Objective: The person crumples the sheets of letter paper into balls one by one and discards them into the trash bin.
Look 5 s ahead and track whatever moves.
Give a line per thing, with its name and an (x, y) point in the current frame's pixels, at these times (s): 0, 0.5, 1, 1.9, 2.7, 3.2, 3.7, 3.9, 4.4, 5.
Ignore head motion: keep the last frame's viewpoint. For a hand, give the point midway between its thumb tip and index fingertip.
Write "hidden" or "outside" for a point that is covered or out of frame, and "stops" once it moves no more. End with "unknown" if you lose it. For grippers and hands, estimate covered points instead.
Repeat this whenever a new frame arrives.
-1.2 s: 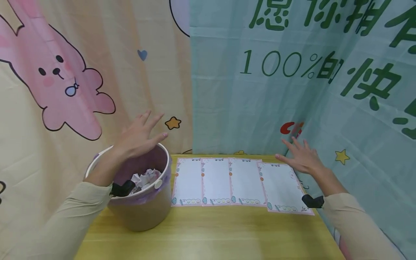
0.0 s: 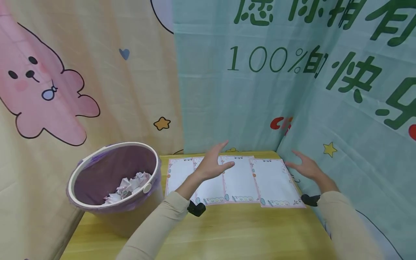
white letter paper with pink decorated border: (276, 183) (276, 183) (276, 183) (276, 183) (276, 183) (272, 181) (267, 171) (261, 168) (252, 162) (232, 160)
left hand: (230, 152) (240, 174) (248, 188) (260, 200) (262, 203) (263, 202) (258, 194) (253, 187) (240, 180) (224, 185)
right hand: (290, 158) (294, 171) (297, 184) (296, 198) (295, 199) (294, 200) (291, 192) (286, 187) (273, 182) (257, 175)

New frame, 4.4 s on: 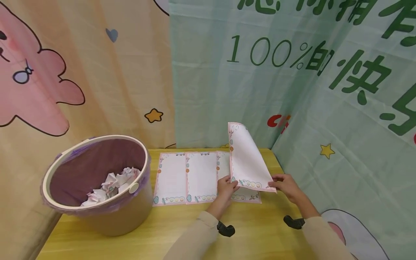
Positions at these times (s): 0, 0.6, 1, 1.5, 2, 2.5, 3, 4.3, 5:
white letter paper with pink decorated border: (248, 160) (227, 158) (215, 155) (205, 151) (196, 149) (197, 147) (200, 152) (199, 176) (202, 172)
left hand: (234, 179) (218, 185) (200, 179) (187, 172) (182, 169) (190, 163) (193, 160) (200, 168) (204, 177)
right hand: (268, 182) (253, 176) (238, 171) (227, 169) (219, 177) (208, 185) (199, 187) (204, 174) (207, 174)

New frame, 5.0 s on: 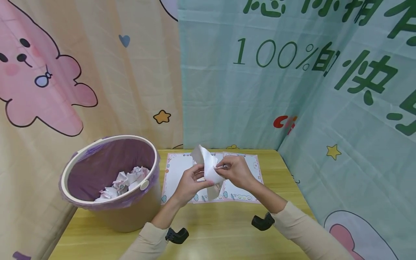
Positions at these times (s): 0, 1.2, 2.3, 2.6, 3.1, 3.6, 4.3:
white letter paper with pink decorated border: (209, 170) (206, 166) (198, 168) (201, 164) (201, 160) (202, 160) (207, 157)
left hand: (211, 175) (204, 176) (187, 184) (185, 177) (186, 172) (186, 168) (195, 161)
right hand: (214, 172) (211, 175) (208, 166) (213, 166) (218, 163) (217, 166) (210, 162)

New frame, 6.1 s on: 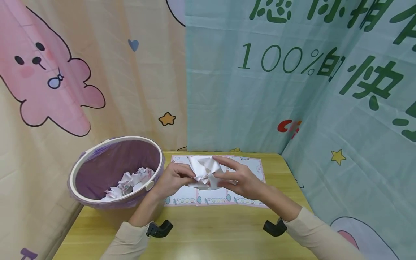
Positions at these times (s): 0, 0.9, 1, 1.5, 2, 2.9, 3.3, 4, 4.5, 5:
white letter paper with pink decorated border: (205, 173) (206, 179) (208, 179) (215, 171) (212, 177) (212, 183) (210, 179) (206, 183) (200, 180) (197, 176)
left hand: (194, 179) (200, 177) (202, 177) (199, 169) (203, 173) (208, 174) (203, 178) (201, 180) (195, 174) (188, 172)
right hand: (215, 183) (205, 181) (206, 179) (216, 171) (211, 177) (212, 181) (211, 173) (204, 180) (202, 176) (197, 179)

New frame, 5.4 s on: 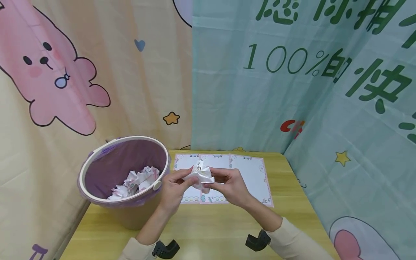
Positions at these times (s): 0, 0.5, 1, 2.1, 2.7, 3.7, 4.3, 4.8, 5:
white letter paper with pink decorated border: (202, 177) (203, 179) (203, 180) (205, 182) (207, 181) (207, 184) (208, 177) stops
left hand: (195, 175) (196, 180) (195, 179) (198, 179) (204, 182) (204, 184) (202, 179) stops
right hand: (203, 179) (202, 183) (201, 175) (203, 179) (207, 178) (207, 183) (214, 177) stops

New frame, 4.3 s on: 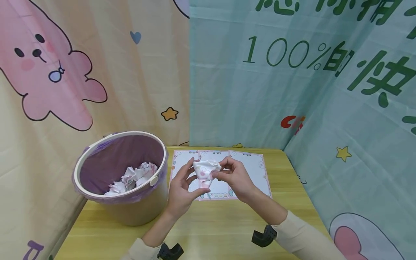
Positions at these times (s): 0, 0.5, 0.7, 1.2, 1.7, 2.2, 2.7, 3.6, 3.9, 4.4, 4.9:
left hand: (200, 175) (201, 176) (201, 176) (203, 172) (205, 176) (205, 173) (205, 176) (209, 175) (204, 174) (200, 180) (203, 186)
right hand: (213, 173) (210, 174) (211, 173) (209, 178) (211, 179) (214, 178) (214, 176) (212, 174) (209, 174) (209, 177) (209, 181)

